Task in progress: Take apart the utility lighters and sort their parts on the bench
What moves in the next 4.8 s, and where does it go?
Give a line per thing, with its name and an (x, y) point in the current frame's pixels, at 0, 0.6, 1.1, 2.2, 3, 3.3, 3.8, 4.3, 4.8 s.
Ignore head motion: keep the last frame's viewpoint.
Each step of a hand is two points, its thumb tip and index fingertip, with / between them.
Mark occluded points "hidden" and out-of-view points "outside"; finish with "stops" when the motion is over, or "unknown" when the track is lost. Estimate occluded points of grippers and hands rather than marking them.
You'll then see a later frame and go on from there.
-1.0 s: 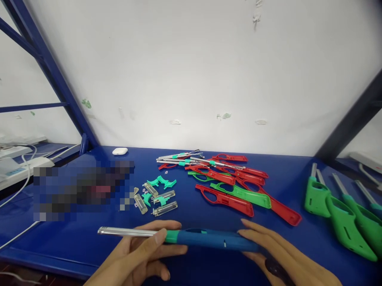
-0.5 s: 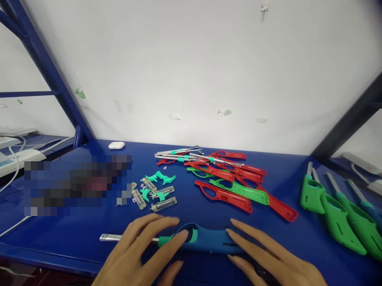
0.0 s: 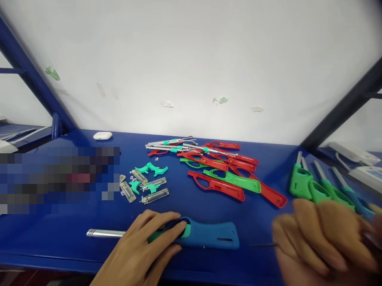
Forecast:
small screwdriver with dark red handle: (255, 242) (257, 212) (255, 210) (255, 206) (255, 202) (252, 206) (247, 209) (255, 211) (254, 206)
left hand: (175, 241)/(187, 226) (179, 243)/(187, 221) (176, 240)/(181, 210) (177, 238)/(180, 207) (178, 237)/(181, 209) (177, 234)/(183, 209) (175, 234)/(184, 211) (172, 234)/(185, 216) (173, 235)/(184, 216)

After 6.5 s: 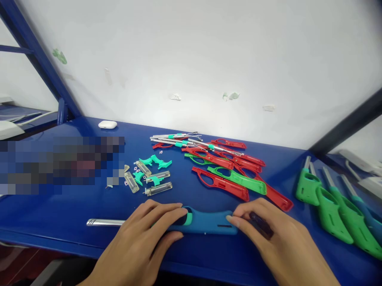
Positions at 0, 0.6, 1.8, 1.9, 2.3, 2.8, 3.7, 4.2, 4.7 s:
small screwdriver with dark red handle: (261, 225) (249, 209) (300, 231) (300, 228) (293, 209) (303, 235) (290, 213) (275, 211) (251, 208)
left hand: (178, 228)/(187, 210) (176, 221)/(185, 206) (170, 226)/(182, 197) (170, 226)/(181, 197) (169, 227)/(180, 197) (171, 224)/(181, 195) stops
right hand: (231, 209)/(235, 218) (229, 209)/(232, 218) (247, 226)/(225, 211) (248, 228)/(224, 211) (260, 231)/(226, 216) (233, 218)/(227, 225) (235, 215)/(228, 221) (235, 211)/(236, 227) (301, 160)/(307, 215)

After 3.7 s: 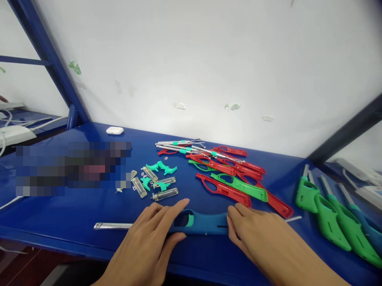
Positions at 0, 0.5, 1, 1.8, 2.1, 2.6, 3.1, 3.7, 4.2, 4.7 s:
small screwdriver with dark red handle: (291, 219) (277, 216) (256, 212) (247, 213) (250, 208) (252, 206) (247, 199) (255, 195) (259, 194) (272, 191)
right hand: (239, 221)/(232, 226) (239, 216)/(240, 232) (297, 171)/(304, 218) (273, 168)/(279, 211) (277, 162)/(280, 197) (278, 163)/(283, 192) (256, 176)/(258, 190) (253, 187)/(252, 182) (253, 191)/(255, 184) (282, 188)/(288, 182)

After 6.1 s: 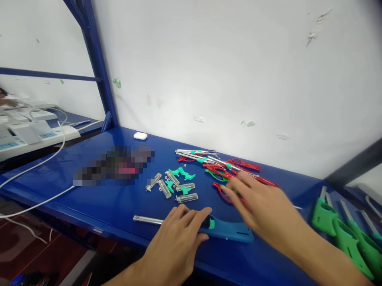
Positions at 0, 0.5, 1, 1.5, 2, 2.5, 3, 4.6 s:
blue utility lighter with metal nozzle: (210, 226) (207, 229) (212, 232) (211, 234) (211, 233) (213, 233) (215, 232) (213, 236)
small screwdriver with dark red handle: (297, 207) (299, 229) (301, 251) (291, 235) (305, 236) (340, 272) (280, 270) (278, 264)
left hand: (199, 231)/(212, 210) (197, 235)/(208, 213) (197, 238)/(206, 218) (182, 230)/(209, 224) (190, 228)/(203, 223) (191, 232)/(210, 226) (202, 238)/(205, 233) unknown
right hand: (224, 189)/(226, 194) (168, 170)/(177, 173) (227, 246)/(223, 224) (227, 253)/(228, 246) (236, 251)/(232, 233) (245, 250)/(243, 227) (250, 252)/(241, 231) (246, 246)/(246, 232)

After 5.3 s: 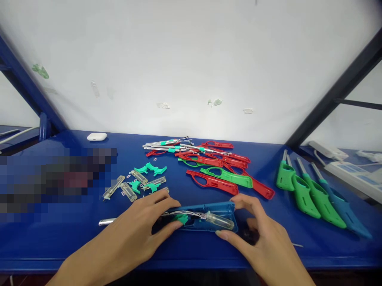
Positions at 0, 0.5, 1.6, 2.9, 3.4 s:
blue utility lighter with metal nozzle: (190, 225) (185, 215) (189, 223) (185, 227) (186, 223)
small screwdriver with dark red handle: (252, 235) (254, 234) (250, 245) (257, 245) (258, 242)
blue lighter casing half: (206, 208) (208, 195) stops
green plastic trigger: (182, 218) (181, 257) stops
clear fuel tank: (220, 221) (213, 212) (211, 221) (218, 216) (220, 211)
left hand: (176, 223)/(178, 206) (171, 204)/(172, 204) (179, 220)/(190, 214) (183, 213)/(187, 222) (184, 212)/(191, 210)
right hand: (220, 226)/(231, 204) (222, 223)/(229, 203) (224, 231)/(218, 222) (235, 222)/(227, 215) (237, 219)/(230, 212)

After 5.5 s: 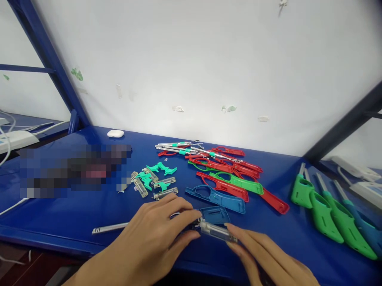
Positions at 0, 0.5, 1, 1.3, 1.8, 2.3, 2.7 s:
blue utility lighter with metal nozzle: (204, 216) (202, 217) (179, 223) (179, 223) (179, 223) (186, 222) (185, 223)
small screwdriver with dark red handle: hidden hidden (246, 249) (254, 246) (268, 240) (280, 235) (280, 242)
clear fuel tank: hidden hidden (199, 211) (172, 184) (167, 177) stops
left hand: (197, 228)/(203, 217) (181, 226)/(202, 235) (135, 177)/(136, 182) (132, 178)/(134, 185) (139, 179)/(141, 187) (173, 219)/(179, 219) (166, 214)/(174, 224)

